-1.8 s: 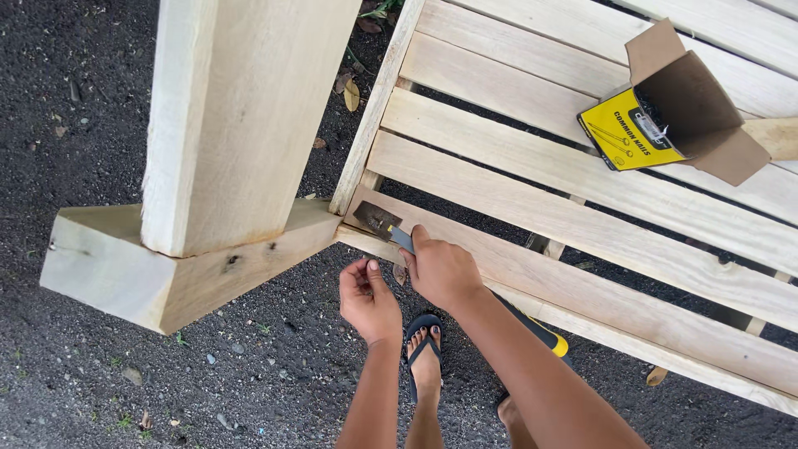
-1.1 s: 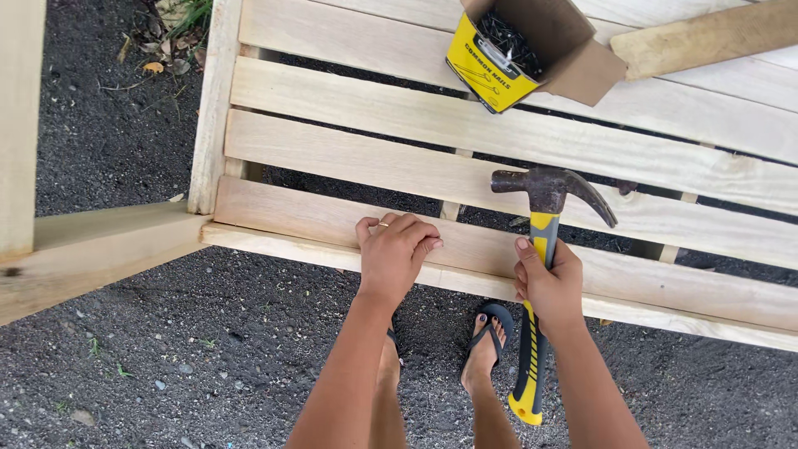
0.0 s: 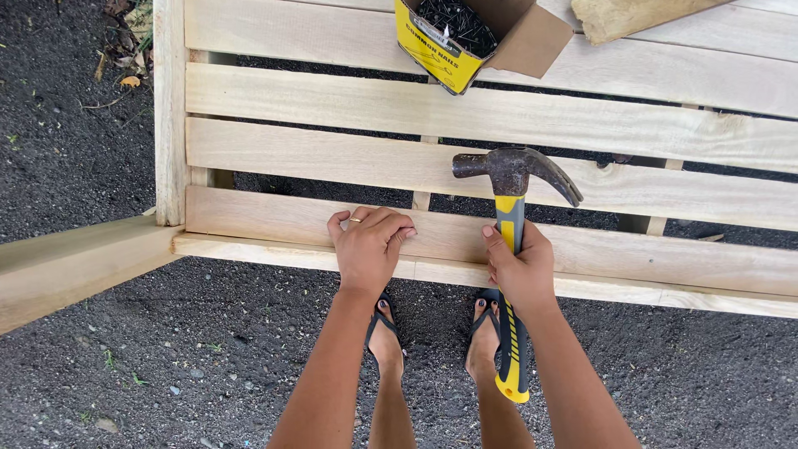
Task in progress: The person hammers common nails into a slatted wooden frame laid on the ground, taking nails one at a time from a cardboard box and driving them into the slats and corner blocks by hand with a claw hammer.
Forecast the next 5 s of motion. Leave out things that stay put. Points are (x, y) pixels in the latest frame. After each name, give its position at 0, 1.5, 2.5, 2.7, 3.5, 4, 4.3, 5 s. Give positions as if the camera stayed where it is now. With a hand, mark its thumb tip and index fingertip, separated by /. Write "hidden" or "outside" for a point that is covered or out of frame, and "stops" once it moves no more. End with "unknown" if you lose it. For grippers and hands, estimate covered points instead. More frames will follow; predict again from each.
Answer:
claw hammer with yellow and gray handle: (511, 256) (497, 308) (485, 308) (506, 279) (540, 176) stops
left hand: (411, 228)/(407, 229) (421, 237)/(417, 235) (417, 234)/(418, 233) (415, 237)/(416, 233) (415, 289)/(398, 196) (398, 276)/(399, 204) (397, 278)/(397, 205) (401, 237)/(383, 196)
right hand: (485, 228)/(492, 238) (475, 309)/(490, 304) (463, 300)/(479, 295) (478, 270)/(496, 265) (414, 291)/(442, 213) (424, 277)/(453, 210) stops

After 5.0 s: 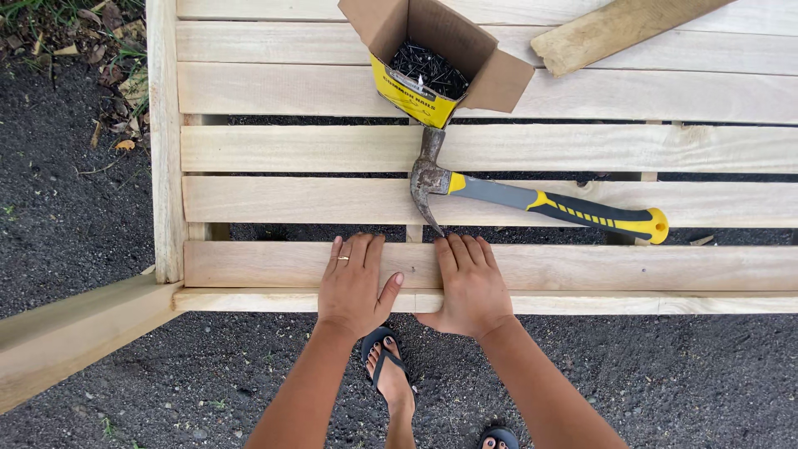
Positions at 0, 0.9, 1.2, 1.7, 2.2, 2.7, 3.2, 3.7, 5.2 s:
claw hammer with yellow and gray handle: (526, 200) (526, 200) (526, 200) (528, 276) (480, 323) (481, 313) (501, 328) (461, 316) (535, 273)
left hand: (398, 271)/(377, 232) (378, 269)/(378, 244) (378, 268)/(380, 244) (382, 268)/(382, 245) (385, 263)/(385, 242) (391, 266)/(389, 242) (391, 264)/(389, 237) (392, 266)/(391, 241) (416, 284)/(398, 269)
right hand: (423, 310)/(442, 237) (420, 313)/(440, 240) (452, 253)/(456, 221) (491, 254)/(499, 251) (462, 323)/(471, 323) (466, 312)/(472, 306) (476, 315)/(480, 318) (449, 312)/(466, 323) (475, 258)/(492, 253)

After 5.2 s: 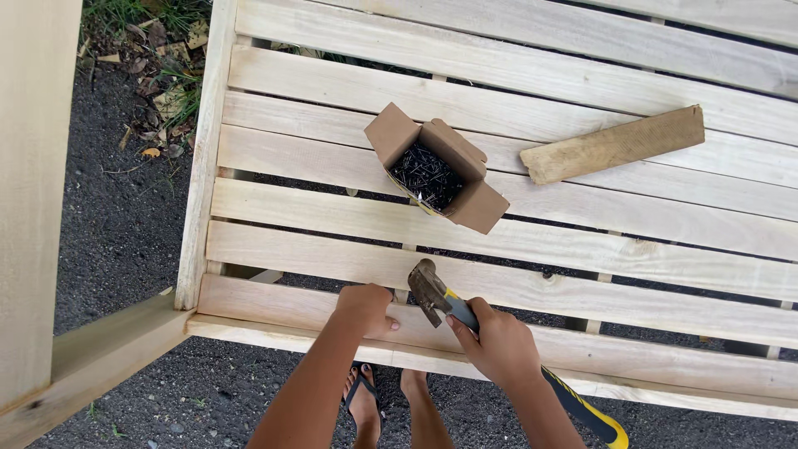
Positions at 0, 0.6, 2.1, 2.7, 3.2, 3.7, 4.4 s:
claw hammer with yellow and gray handle: (499, 343) (492, 315) (442, 302) (418, 292) (407, 304) (389, 261) (351, 265)
yellow cardboard box of nails: (433, 172) (433, 172) (433, 172) (451, 175) (389, 171) (297, 173) (297, 173)
small metal nail: hidden hidden hidden hidden hidden (261, 263) (257, 284)
left hand: (398, 329)/(384, 311) (436, 171)/(441, 163) (449, 175)/(454, 176) (473, 188)/(472, 167) (395, 175)/(405, 142) (260, 269)/(259, 270) (257, 312)/(244, 311)
right hand: (451, 320)/(466, 316) (464, 303)/(472, 305) (425, 306)/(433, 304) (419, 322)/(423, 303) (403, 306)/(414, 305) (377, 261)/(374, 240) (256, 281)/(255, 275)

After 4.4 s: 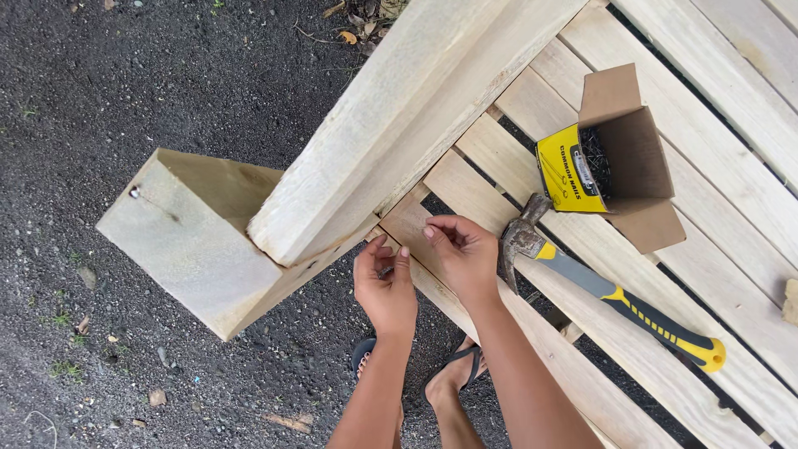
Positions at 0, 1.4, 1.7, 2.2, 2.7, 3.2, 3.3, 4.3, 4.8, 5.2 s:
claw hammer with yellow and gray handle: (601, 287) (601, 287) (601, 287) (595, 283) (559, 291) (480, 258) (475, 258) (497, 274) (559, 245) (560, 244)
small metal nail: (424, 228) (399, 217) (398, 218) (404, 213) (406, 212) hidden hidden hidden hidden hidden
left hand: (402, 253)/(387, 243) (402, 220)/(401, 219) (403, 217)/(399, 214) (405, 217)/(404, 218) (407, 213)/(404, 216) (408, 218)/(408, 216) (410, 220)/(406, 215) (440, 238)/(395, 241) (435, 251)/(392, 256) (453, 282)/(459, 245)
right hand: (426, 226)/(427, 218) (399, 211)/(392, 211) (397, 215)/(388, 209) (563, 289)/(582, 251) (548, 286)/(556, 278) (470, 258)/(485, 246) (470, 261)/(486, 247) (474, 262)/(484, 248) (536, 231)/(554, 209) (439, 319)/(474, 251)

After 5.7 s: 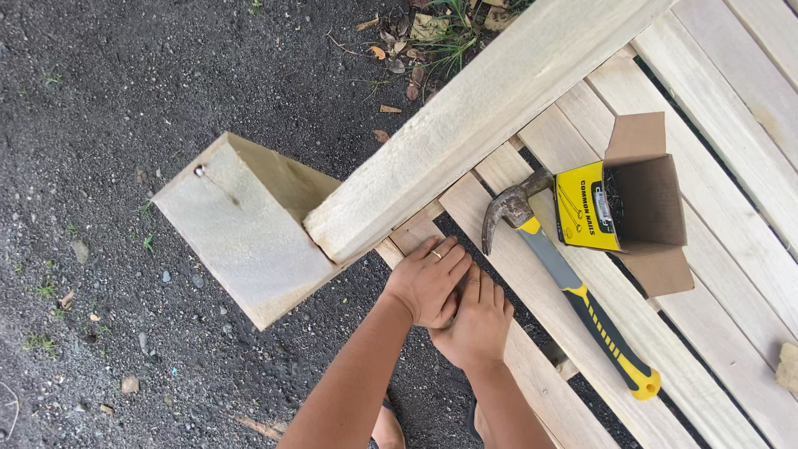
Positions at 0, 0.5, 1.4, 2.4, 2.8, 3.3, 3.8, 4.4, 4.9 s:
claw hammer with yellow and gray handle: (567, 279) (567, 279) (567, 279) (586, 300) (585, 299) (553, 299) (547, 291) (520, 305) (522, 306)
pale wooden slat: (580, 343) (580, 343) (580, 343) (602, 323) (616, 316) (601, 308) stops
left hand: (454, 298)/(464, 254) (445, 302)/(460, 257) (595, 348)/(605, 324) (502, 275)/(483, 263) (505, 280)/(488, 251) (487, 343)/(493, 303) (461, 357)/(501, 298) stops
right hand: (436, 320)/(472, 264) (427, 313)/(482, 260) (690, 365)/(700, 339) (562, 311)/(560, 309) (556, 311)/(559, 314) (526, 288)/(529, 300) (522, 277)/(521, 286) (496, 294)/(499, 302) (496, 291)/(499, 297)

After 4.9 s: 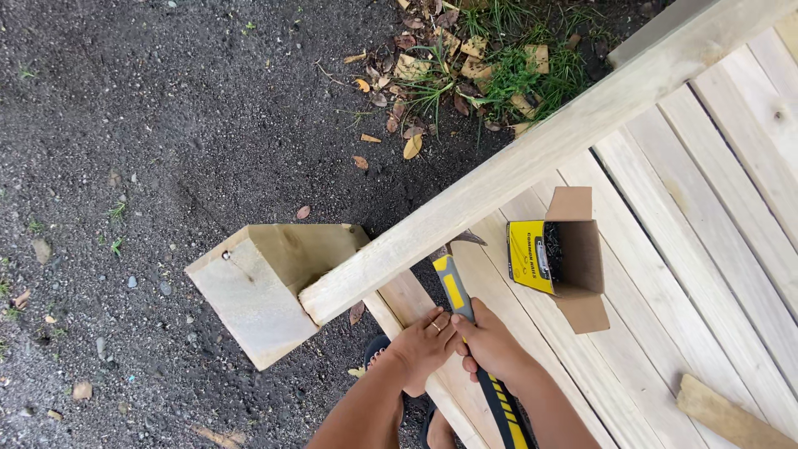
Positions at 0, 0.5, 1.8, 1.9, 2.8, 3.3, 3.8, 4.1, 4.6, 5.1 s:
claw hammer with yellow and gray handle: (471, 337) (489, 322) (488, 326) (496, 322) (460, 319) (463, 308) (459, 295) (464, 300) (464, 298) (480, 305)
left hand: (416, 376)/(455, 327) (391, 357)/(431, 299) (391, 353)/(431, 298) (389, 355)/(429, 299) (404, 365)/(444, 304) (402, 368)/(443, 308) (400, 365)/(449, 304) (400, 367)/(445, 305) (405, 363)/(447, 305) (406, 365)/(448, 305)
right hand: (453, 320)/(455, 325) (473, 307)/(470, 316) (474, 307)/(473, 315) (477, 305)/(474, 314) (445, 323)/(460, 317) (452, 311)/(462, 300) (451, 302)/(468, 294) (454, 303)/(470, 295) (455, 307)/(472, 298) (461, 307)/(475, 298)

